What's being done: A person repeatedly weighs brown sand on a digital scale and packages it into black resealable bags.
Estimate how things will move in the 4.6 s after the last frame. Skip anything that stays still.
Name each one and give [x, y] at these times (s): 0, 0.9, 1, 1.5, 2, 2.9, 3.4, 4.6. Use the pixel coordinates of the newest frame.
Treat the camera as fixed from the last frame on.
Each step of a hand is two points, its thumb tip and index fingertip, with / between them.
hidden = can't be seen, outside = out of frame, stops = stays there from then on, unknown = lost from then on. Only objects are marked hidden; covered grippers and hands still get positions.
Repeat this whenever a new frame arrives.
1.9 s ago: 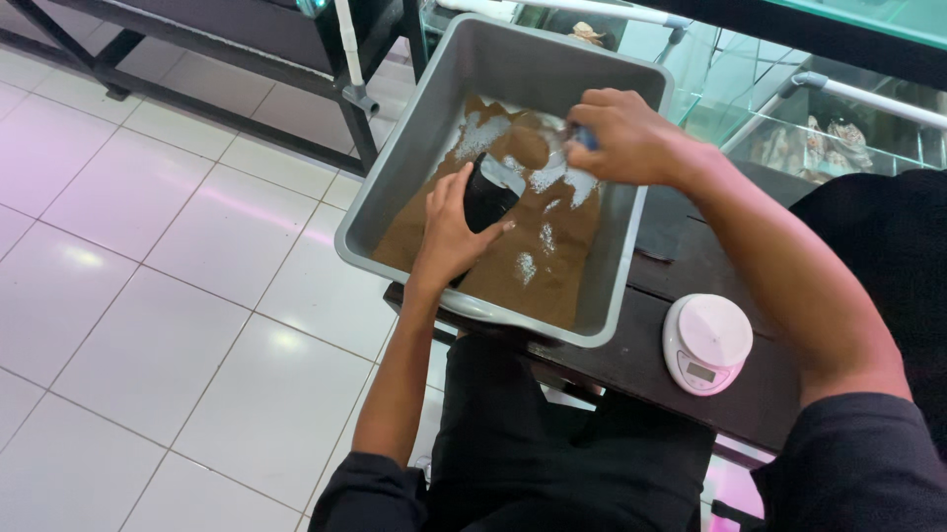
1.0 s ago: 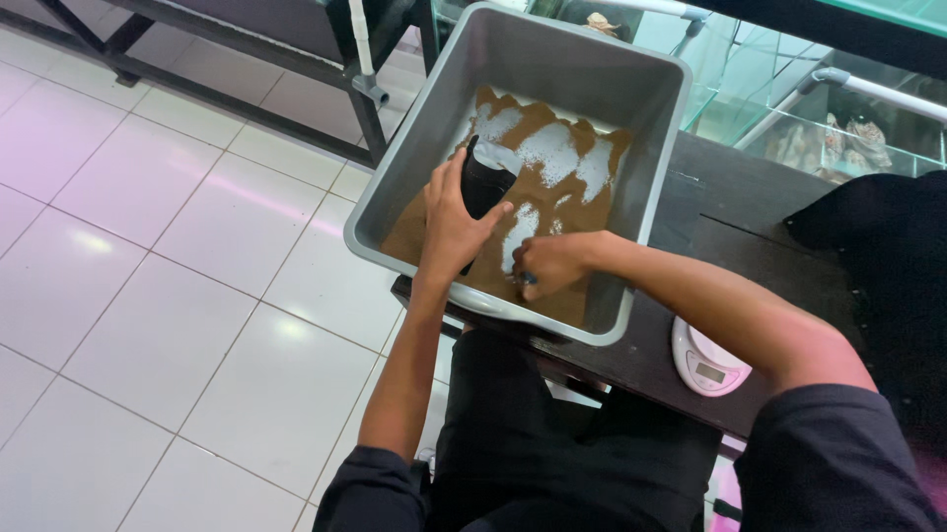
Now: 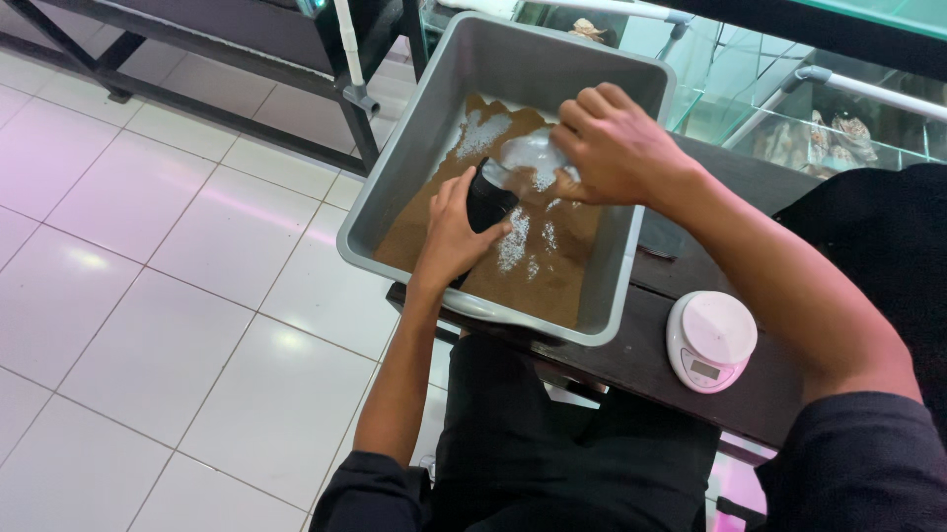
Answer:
clear bottle scoop with blue cap: [536, 160] [571, 217] [574, 188] [539, 168] [560, 246] [569, 151] [543, 158] [509, 160]
right hand: [552, 180]/[561, 135] [576, 206]/[587, 214] [595, 180]/[599, 180] [565, 193]/[580, 152] [579, 262]/[577, 232] [592, 158]/[605, 161] [557, 178]/[581, 143] [532, 178]/[546, 144]

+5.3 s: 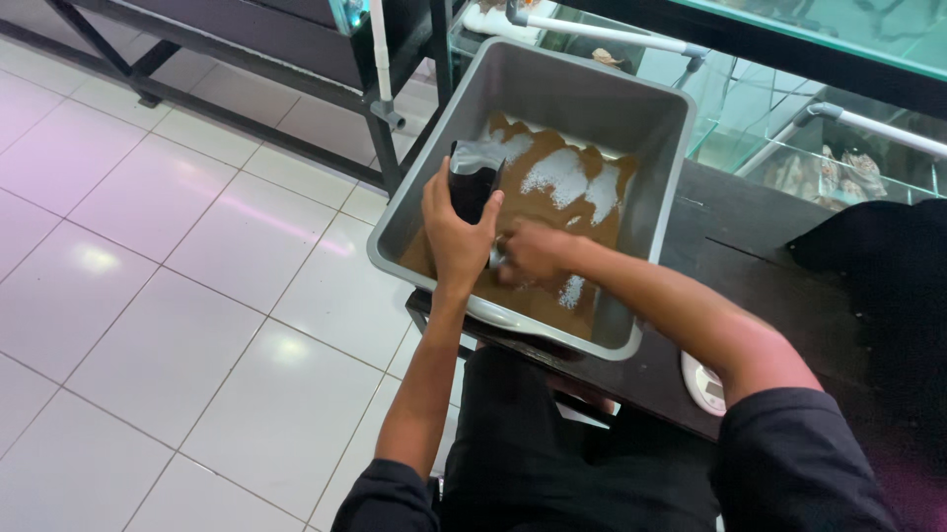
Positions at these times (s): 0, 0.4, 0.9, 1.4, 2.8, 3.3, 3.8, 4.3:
black resealable pouch: [472, 188] [480, 188] [499, 208] [486, 196] [508, 210] [504, 204] [632, 211] [824, 311]
clear bottle scoop with blue cap: [500, 259] [536, 258] [558, 148] [537, 160] [542, 165] [550, 254] [569, 277] [569, 277]
left hand: [498, 193]/[444, 157] [505, 199]/[455, 157] [519, 216]/[485, 173] [511, 209]/[463, 166] [530, 224]/[500, 176] [530, 210]/[500, 164] [661, 217]/[637, 159] [846, 332]/[833, 262]
right hand: [522, 274]/[523, 263] [536, 251]/[538, 260] [586, 153]/[590, 166] [555, 173]/[568, 150] [561, 184]/[571, 138] [555, 260]/[560, 221] [602, 274]/[653, 183] [759, 323]/[836, 295]

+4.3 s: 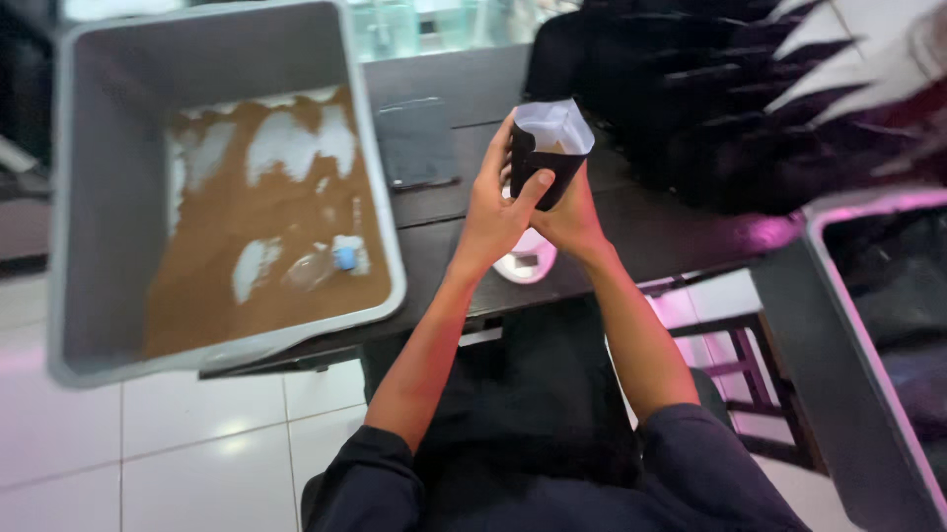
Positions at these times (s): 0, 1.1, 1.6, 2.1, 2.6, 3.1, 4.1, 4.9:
black resealable pouch: [546, 158] [619, 224] [631, 222] [558, 176] [527, 187] [522, 189] [528, 188] [414, 178]
left hand: [554, 174]/[517, 113] [599, 223]/[602, 195] [607, 216]/[611, 212] [527, 175]/[528, 170] [482, 187]/[487, 172] [453, 203]/[462, 193] [501, 192]/[498, 176] [402, 206]/[397, 198]
right hand: [501, 202]/[544, 139] [641, 239]/[634, 210] [646, 240]/[646, 231] [586, 185]/[585, 189] [577, 193]/[565, 181] [585, 206]/[577, 195] [549, 201]/[553, 198] [462, 214]/[454, 147]

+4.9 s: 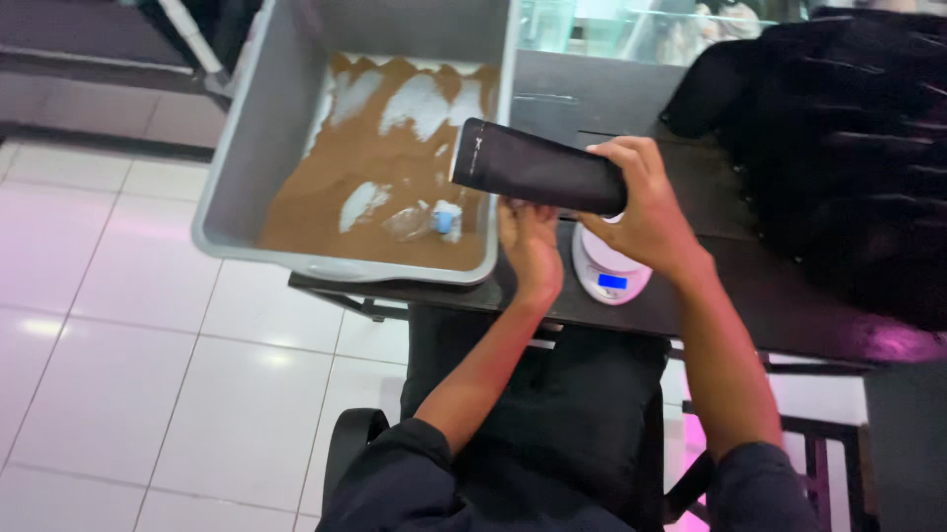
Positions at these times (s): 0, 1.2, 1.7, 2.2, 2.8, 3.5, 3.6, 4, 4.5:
black resealable pouch: [539, 168] [526, 156] [546, 156] [642, 197] [646, 208] [646, 208] [646, 208] [645, 212] [633, 174]
left hand: [518, 192]/[516, 182] [526, 191]/[523, 173] [530, 197]/[530, 177] [600, 206]/[616, 191] [597, 209]/[598, 174] [586, 214]/[586, 187] [589, 215]/[588, 189] [601, 216]/[610, 204] [596, 203]/[598, 204]
right hand: [574, 216]/[592, 148] [575, 205]/[566, 117] [566, 219]/[602, 163] [607, 243]/[652, 213] [684, 242]/[691, 211] [672, 244]/[680, 222] [669, 242]/[677, 223] [659, 241]/[661, 232] [645, 238]/[689, 206]

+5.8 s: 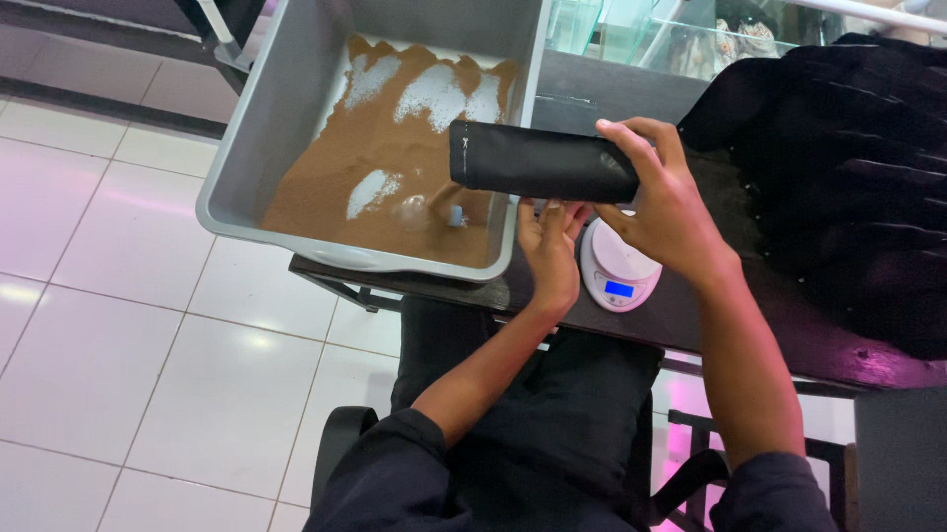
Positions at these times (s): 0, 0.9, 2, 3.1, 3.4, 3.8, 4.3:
black resealable pouch: [543, 163] [638, 190] [654, 217] [660, 224] [661, 215] [598, 144] [342, 128]
left hand: [555, 194]/[539, 179] [597, 206]/[610, 186] [583, 214]/[590, 193] [621, 230]/[626, 213] [648, 221]/[630, 173] [626, 173]/[551, 100] [381, 136]/[288, 82]
right hand: [597, 203]/[600, 122] [608, 237]/[661, 210] [685, 257]/[698, 236] [671, 247]/[676, 245] [665, 246]/[672, 246] [602, 215]/[610, 219] [480, 228]/[426, 191]

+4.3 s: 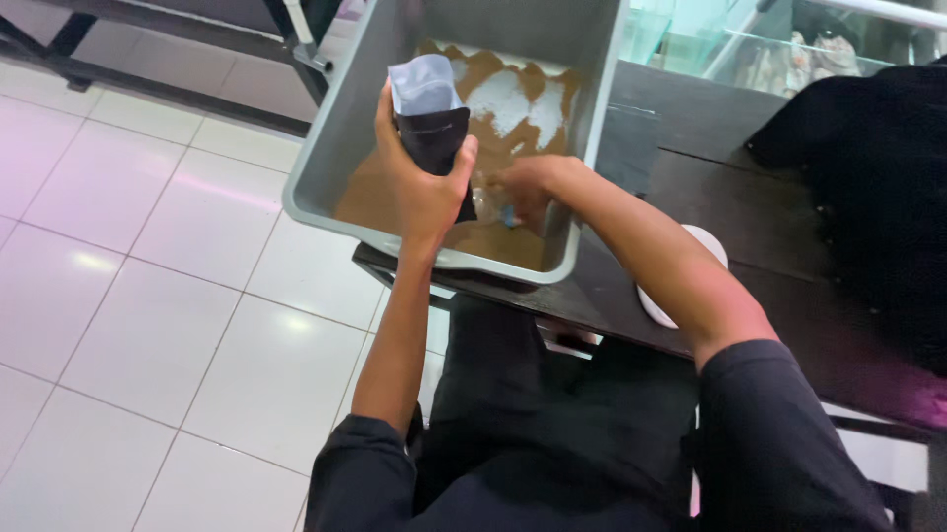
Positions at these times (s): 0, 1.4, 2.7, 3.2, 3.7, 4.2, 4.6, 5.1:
black resealable pouch: [432, 130] [447, 155] [439, 138] [660, 124] [731, 222] [729, 238] [729, 238] [739, 242]
clear bottle scoop with blue cap: [493, 204] [552, 100] [515, 217] stops
left hand: [469, 139]/[388, 84] [464, 183]/[424, 113] [469, 152]/[404, 88] [695, 160]/[598, 73] [706, 214]/[722, 174] [695, 212]/[709, 179] [696, 214]/[706, 181] [718, 213]/[712, 214]
right hand: [542, 234]/[489, 193] [566, 127]/[537, 77] [515, 201]/[498, 120] [669, 189]/[671, 172] [738, 249]/[741, 239] [765, 267]/[769, 233] [762, 260]/[772, 230] [768, 247]/[772, 252]

